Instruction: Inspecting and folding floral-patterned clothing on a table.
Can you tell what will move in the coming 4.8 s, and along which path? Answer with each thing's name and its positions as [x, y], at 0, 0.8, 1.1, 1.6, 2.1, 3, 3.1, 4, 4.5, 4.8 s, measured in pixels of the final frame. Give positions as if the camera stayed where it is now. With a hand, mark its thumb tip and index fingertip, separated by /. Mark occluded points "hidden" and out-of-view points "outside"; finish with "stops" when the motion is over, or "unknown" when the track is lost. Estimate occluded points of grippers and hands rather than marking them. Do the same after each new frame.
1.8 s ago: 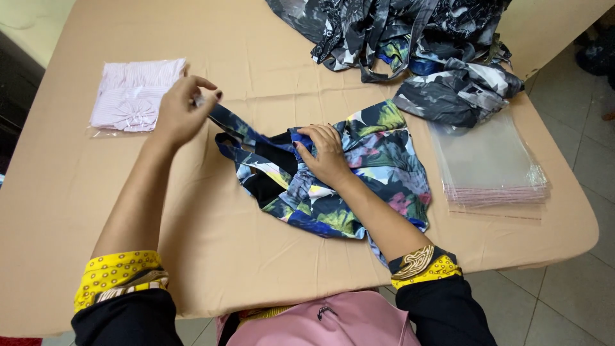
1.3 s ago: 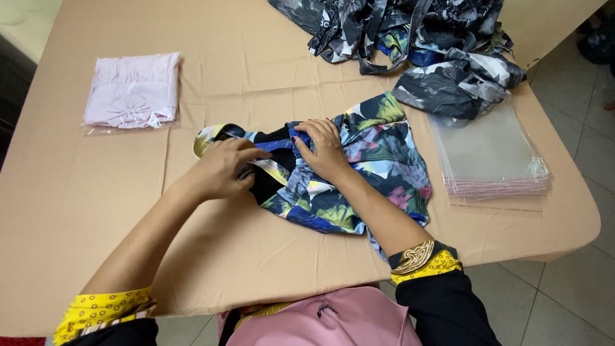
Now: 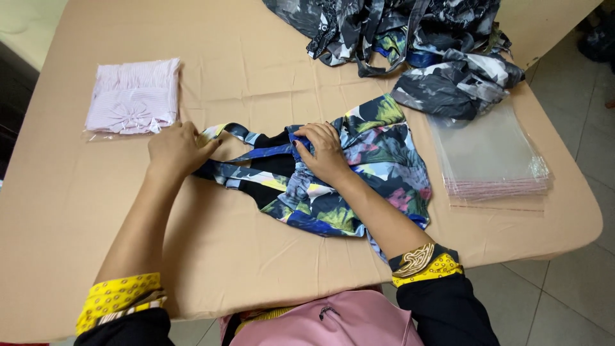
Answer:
blue floral dress with straps: [332, 175] [327, 172] [304, 174] [300, 176] stops
pink garment in clear plastic bag: [134, 96] [134, 96] [134, 96] [134, 96] [124, 95] [111, 89] [110, 89] stops
left hand: [216, 144]/[194, 138] [167, 99]/[181, 106] [134, 101]/[138, 101] [188, 105]/[181, 97] [197, 120]/[174, 101] [165, 107]/[154, 104] [160, 107]/[154, 107] [241, 149]/[237, 139] [232, 147]/[236, 140] [233, 148]/[236, 141]
right hand: [297, 144]/[295, 135] [296, 137]/[293, 126] [340, 105]/[344, 94] [363, 109]/[373, 104] [357, 115]/[365, 108] [357, 116]/[363, 109] [358, 116]/[361, 108] [357, 115]/[362, 109] [369, 107]/[374, 104] [368, 109]/[371, 105]

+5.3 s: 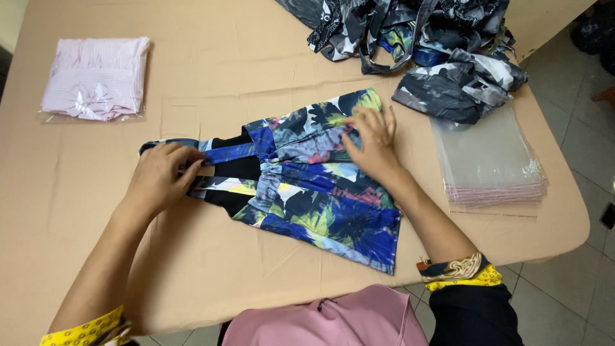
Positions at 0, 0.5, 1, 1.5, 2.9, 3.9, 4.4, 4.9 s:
blue floral dress with straps: [303, 176] [299, 174] [307, 170] [292, 166] [293, 168] [296, 172] stops
left hand: [202, 162]/[201, 158] [260, 166]/[250, 170] [272, 170]/[261, 169] [245, 158]/[235, 153] [285, 186]/[288, 170] [284, 187]/[287, 170] [291, 196]/[288, 171] [290, 199]/[288, 172]
right hand: [343, 136]/[343, 126] [354, 133]/[354, 124] [385, 135]/[386, 130] [391, 134]/[389, 129] [367, 210]/[370, 187] [414, 196]/[402, 199] [378, 236]/[381, 235] [379, 192]/[379, 187]

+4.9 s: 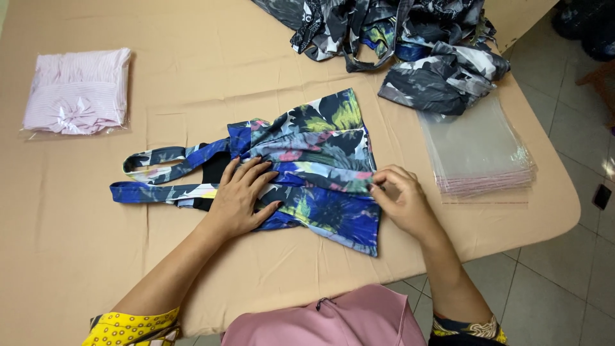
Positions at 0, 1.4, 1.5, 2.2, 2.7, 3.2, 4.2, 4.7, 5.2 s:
left hand: [281, 202]/[277, 175] [279, 201]/[277, 173] [260, 185]/[268, 164] [173, 159]/[178, 140] [112, 160]/[110, 147] [133, 177]/[138, 138] [232, 182]/[218, 187] [233, 129]/[227, 131] [220, 125]/[210, 124]
right hand: [369, 189]/[369, 184] [315, 145]/[311, 124] [293, 165]/[292, 135] [292, 169]/[292, 140] [291, 168]/[291, 139] [291, 168]/[291, 140] [285, 186]/[285, 169] [315, 122]/[313, 113] [346, 86]/[350, 80]

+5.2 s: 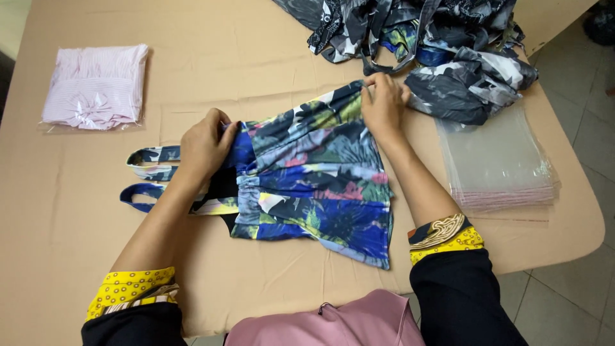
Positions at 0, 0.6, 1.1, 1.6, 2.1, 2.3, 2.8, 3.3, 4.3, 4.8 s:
left hand: [236, 127]/[226, 126] [269, 153]/[264, 130] [272, 151]/[253, 129] [287, 175]/[277, 147] [285, 175]/[280, 148] [286, 175]/[280, 148] [242, 152]/[250, 138] [146, 162]/[135, 160] [112, 139]/[83, 124] [211, 191]/[195, 195]
right hand: [362, 92]/[367, 86] [266, 161]/[264, 130] [324, 162]/[339, 131] [289, 182]/[288, 151] [314, 164]/[319, 136] stops

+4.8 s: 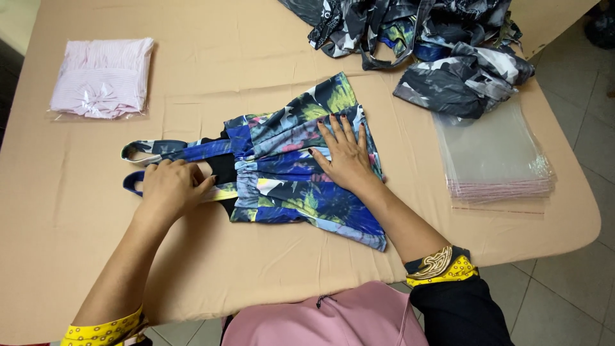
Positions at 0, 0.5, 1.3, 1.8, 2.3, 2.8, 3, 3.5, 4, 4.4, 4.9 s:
left hand: [211, 179]/[196, 183] [212, 178]/[195, 183] [135, 162]/[131, 148] [166, 119]/[169, 92] [293, 156]/[296, 135] [250, 163]/[240, 136] [251, 166]/[240, 139] [254, 166]/[243, 140] [257, 168]/[246, 140] [257, 168]/[253, 139] [257, 169]/[255, 139]
right hand: [312, 150]/[320, 124] [313, 151]/[319, 124] [313, 151]/[319, 123] [311, 151]/[317, 122] [310, 151]/[317, 124] [304, 150]/[313, 141] [295, 163]/[311, 165] [290, 177]/[292, 170] [302, 169]/[307, 164] [300, 165]/[310, 162] [304, 159]/[302, 153]

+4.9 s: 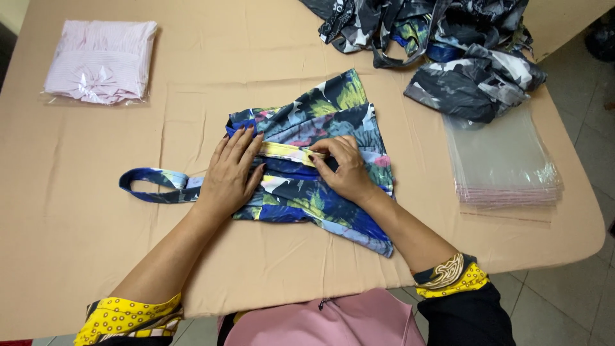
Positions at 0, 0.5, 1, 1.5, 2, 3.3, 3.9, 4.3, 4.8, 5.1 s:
left hand: [265, 165]/[265, 134] [263, 166]/[272, 144] [269, 167]/[277, 153] [262, 162]/[258, 133] [261, 164]/[254, 133] [142, 191]/[150, 180] [149, 182]/[160, 164] [264, 163]/[275, 132] [271, 187]/[269, 152] [246, 197]/[253, 155]
right hand: [314, 157]/[312, 150] [314, 154]/[314, 148] [313, 154]/[312, 151] [314, 151]/[312, 148] [313, 152]/[313, 147] [315, 150]/[314, 146] [317, 149]/[315, 146] [295, 185]/[292, 152] [300, 173]/[297, 155] [309, 179]/[310, 168]

